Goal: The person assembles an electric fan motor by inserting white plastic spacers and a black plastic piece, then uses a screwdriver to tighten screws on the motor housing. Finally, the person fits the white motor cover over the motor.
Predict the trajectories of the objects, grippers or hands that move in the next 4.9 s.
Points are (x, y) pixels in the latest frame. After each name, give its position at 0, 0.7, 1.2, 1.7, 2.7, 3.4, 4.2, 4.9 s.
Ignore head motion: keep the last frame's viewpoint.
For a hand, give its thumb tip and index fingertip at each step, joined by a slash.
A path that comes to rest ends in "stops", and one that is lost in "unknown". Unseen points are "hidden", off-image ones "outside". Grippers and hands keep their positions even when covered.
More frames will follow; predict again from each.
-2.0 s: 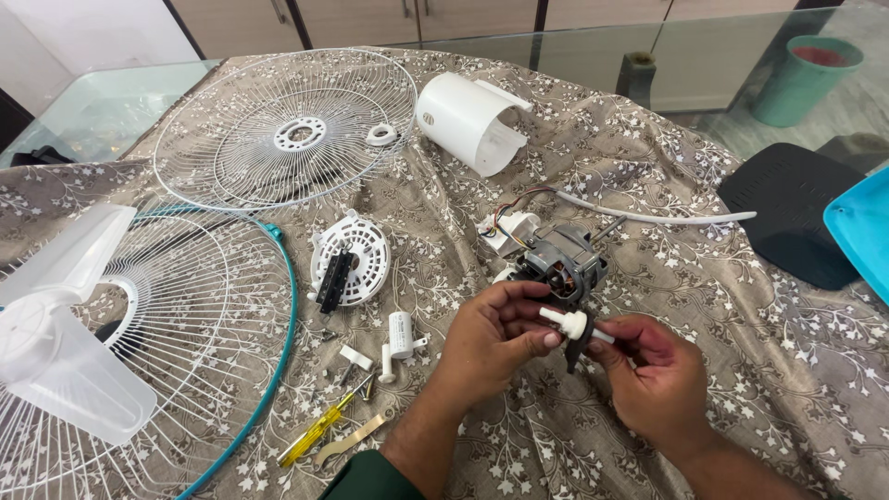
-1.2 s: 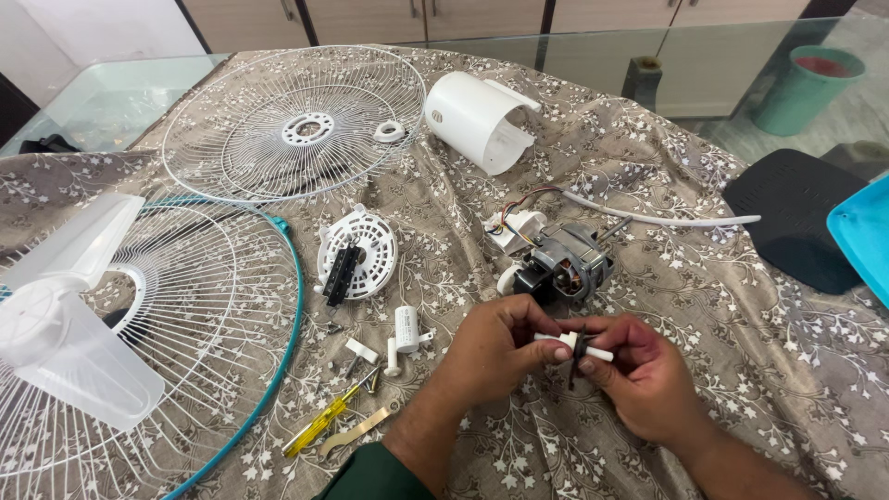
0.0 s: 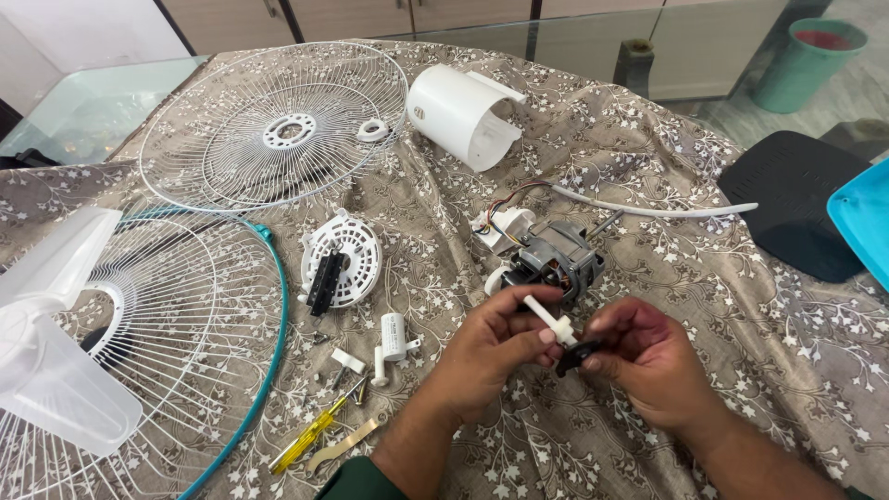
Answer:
white plastic gear shaft: (558, 326) (558, 330) (568, 320) (540, 305) (541, 305) (540, 309) stops
black plastic gearbox plate: (578, 356) (572, 341) (576, 338) (552, 317) hidden (536, 303) stops
left hand: (550, 335)/(558, 306) (554, 345)/(555, 321) (533, 321)/(514, 289) (511, 325)/(487, 260) (518, 333)/(500, 265) (524, 333)/(501, 266) (258, 481)/(241, 463) (269, 485)/(256, 460)
right hand: (591, 362)/(599, 331) (588, 358)/(583, 328) (587, 341)/(588, 345) (552, 332)/(566, 333) (532, 315)/(550, 304) (550, 341)/(574, 294) (451, 449)/(450, 420) (376, 419)/(347, 404)

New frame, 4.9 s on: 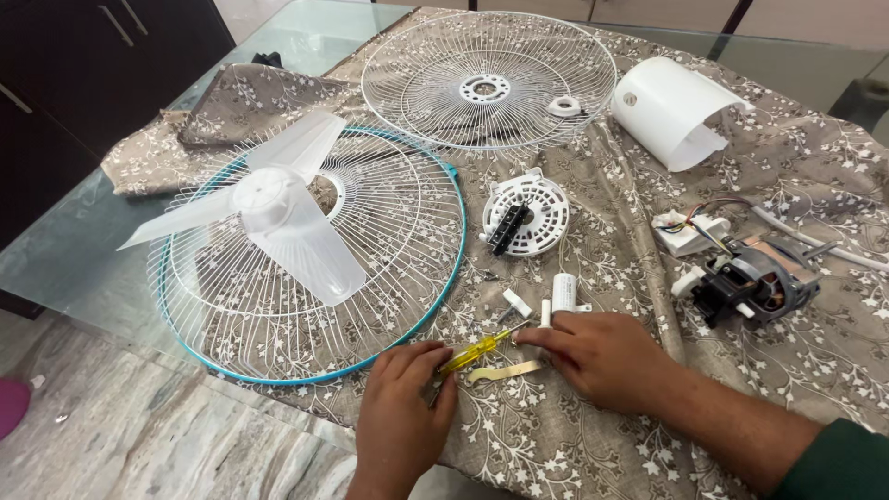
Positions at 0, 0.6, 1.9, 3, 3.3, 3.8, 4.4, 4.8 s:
yellow-handled screwdriver: (482, 349) (438, 323) (441, 328) (444, 325) (454, 320) stops
small metal screw: hidden hidden hidden (555, 310) (549, 358) (550, 359) (548, 361) (580, 372)
left hand: (452, 376)/(445, 352) (427, 363)/(414, 356) (441, 380)/(444, 356) (446, 375)/(441, 355) (463, 345)/(462, 333) (480, 340)/(483, 325) (484, 336)/(480, 332) (549, 340)/(542, 331)
right hand: (546, 358)/(519, 337) (527, 345)/(529, 330) (517, 344)/(520, 331) (569, 306)/(554, 307) (568, 351)/(547, 353) (566, 356)/(547, 355) (562, 362)/(547, 358) (591, 379)/(581, 369)

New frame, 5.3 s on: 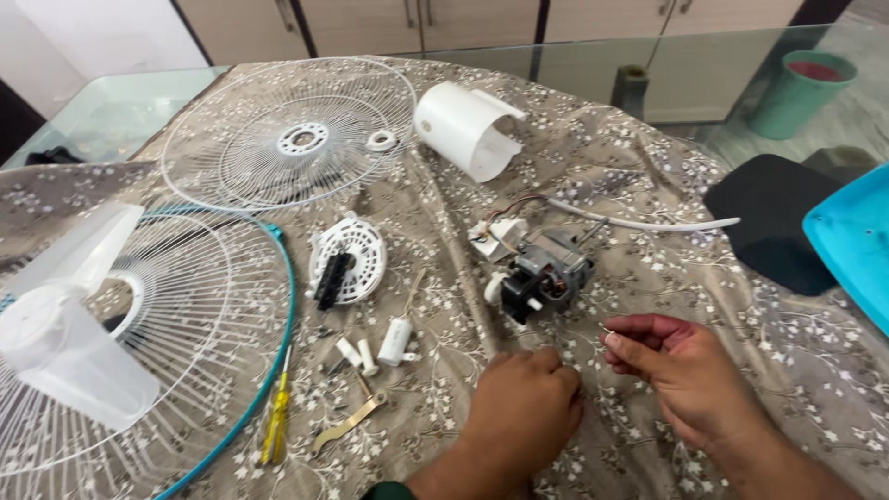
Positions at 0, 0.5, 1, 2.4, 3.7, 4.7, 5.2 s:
yellow-handled screwdriver: (281, 406) (281, 406) (281, 406) (281, 406) hidden (511, 341) (593, 324)
small metal screw: (604, 331) (593, 324) (544, 284) (535, 280) hidden hidden hidden
left hand: (577, 402)/(564, 394) (547, 294)/(516, 254) (526, 313)/(505, 259) (526, 313)/(506, 263) (354, 328)/(347, 294) (490, 408)/(481, 389) (524, 313)/(500, 250)
right hand: (621, 341)/(612, 327) (599, 332)/(591, 320) (549, 295)/(549, 282) (539, 286)/(545, 275) (476, 413)/(508, 406) (503, 373)/(488, 363) (593, 352)/(597, 308)

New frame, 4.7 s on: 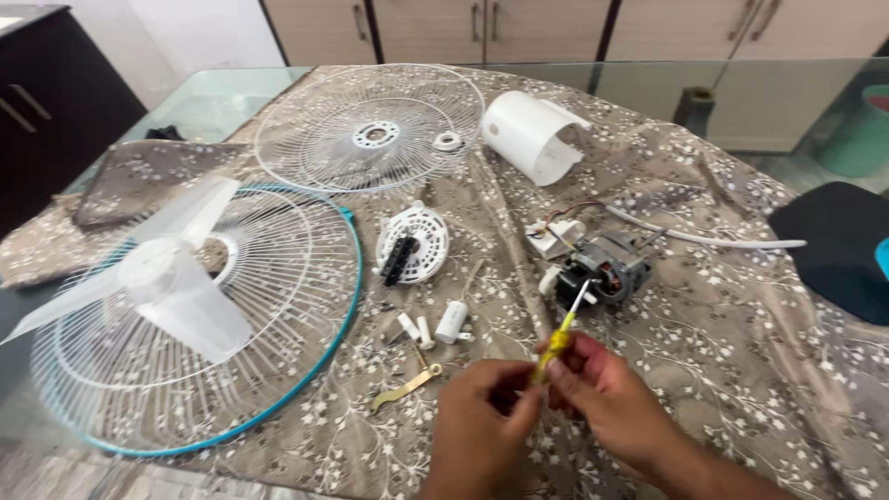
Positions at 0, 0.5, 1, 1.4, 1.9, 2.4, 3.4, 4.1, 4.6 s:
yellow-handled screwdriver: (561, 335) (641, 330) (644, 328) (641, 326) (636, 329) (631, 312) (634, 323) (622, 317) (633, 286)
left hand: (540, 390)/(531, 373) (576, 309)/(559, 249) (581, 312)/(556, 256) (583, 312)/(568, 256) (585, 315)/(572, 260) (584, 314)/(572, 256) (581, 316)/(571, 260) (568, 318)/(567, 258) (571, 314)/(570, 258)
right hand: (553, 362)/(537, 353) (639, 357)/(646, 316) (642, 343)/(643, 312) (639, 339)/(640, 311) (633, 351)/(641, 322) (642, 324)/(649, 330) (647, 313)/(638, 334) (639, 323)/(625, 338) (607, 304)/(617, 309)

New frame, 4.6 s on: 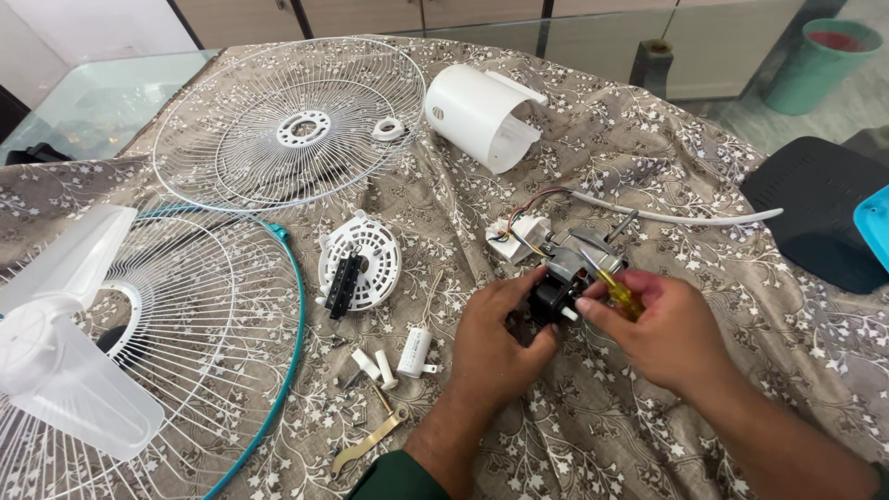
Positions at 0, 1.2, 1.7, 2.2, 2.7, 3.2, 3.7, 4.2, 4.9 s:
yellow-handled screwdriver: (613, 286) (571, 280) (588, 379) (575, 381) (574, 380) (609, 295) (595, 288) (590, 283) (619, 319)
right hand: (586, 310)/(597, 313) (577, 300)/(592, 282) (607, 404)/(600, 393) (565, 407)/(576, 380) (574, 398)/(578, 373) (592, 309)/(595, 300) (588, 305)/(591, 297) (577, 297)/(586, 293) (615, 326)/(611, 303)

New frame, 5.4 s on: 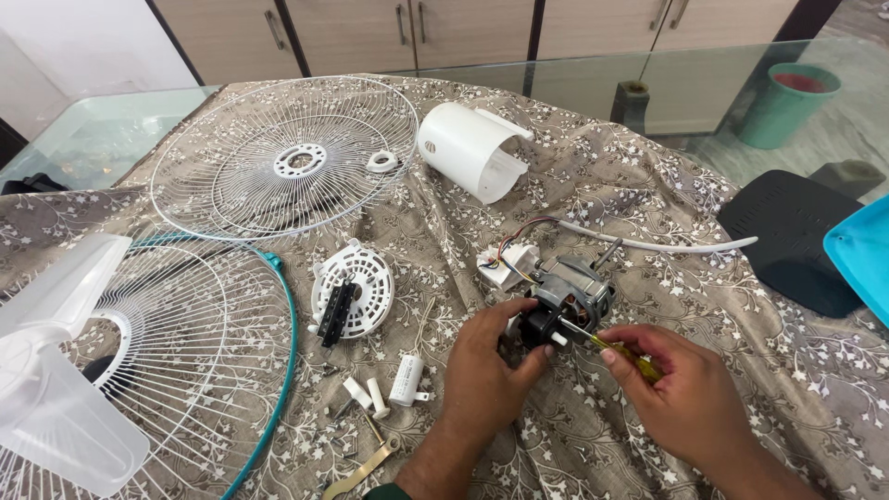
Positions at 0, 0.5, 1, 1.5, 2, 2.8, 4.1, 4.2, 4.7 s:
black plastic gearbox plate: (553, 332) (557, 333) (567, 340) (582, 337) (589, 338) (590, 340) (552, 332) stops
yellow-handled screwdriver: (614, 350) (616, 343) (592, 316) (620, 337) (628, 334) (617, 333) (610, 356) (613, 358) (611, 348)
left hand: (552, 355)/(529, 307) (554, 357)/(511, 289) (565, 369)/(517, 299) (583, 378)/(531, 306) (571, 380)/(540, 303) (554, 368)/(535, 301) (546, 354)/(524, 303) stops
right hand: (600, 351)/(607, 337) (604, 349)/(616, 350) (577, 328)/(586, 321) (607, 344)/(610, 331) (611, 341)/(617, 327) (606, 348)/(614, 328) (603, 369)/(611, 341) (605, 370)/(614, 344) (610, 366)/(615, 340)

